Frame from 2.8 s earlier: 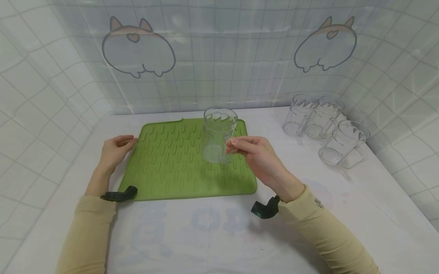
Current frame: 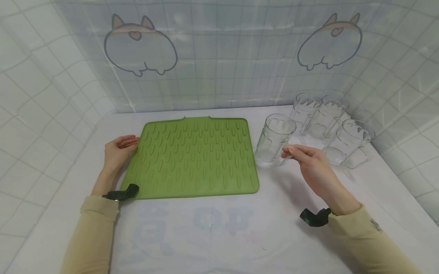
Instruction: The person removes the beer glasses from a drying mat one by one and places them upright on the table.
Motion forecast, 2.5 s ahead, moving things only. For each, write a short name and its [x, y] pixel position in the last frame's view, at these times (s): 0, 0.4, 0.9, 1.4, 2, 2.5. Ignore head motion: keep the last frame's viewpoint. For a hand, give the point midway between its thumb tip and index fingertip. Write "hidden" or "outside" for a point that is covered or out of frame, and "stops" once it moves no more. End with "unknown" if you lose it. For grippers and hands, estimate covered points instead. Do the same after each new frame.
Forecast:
clear glass beer mug: [274, 140] [285, 141] [295, 141] [308, 139] [315, 140] [317, 141]
right hand: [280, 150] [291, 150] [301, 149] [314, 146] [321, 144] [323, 145]

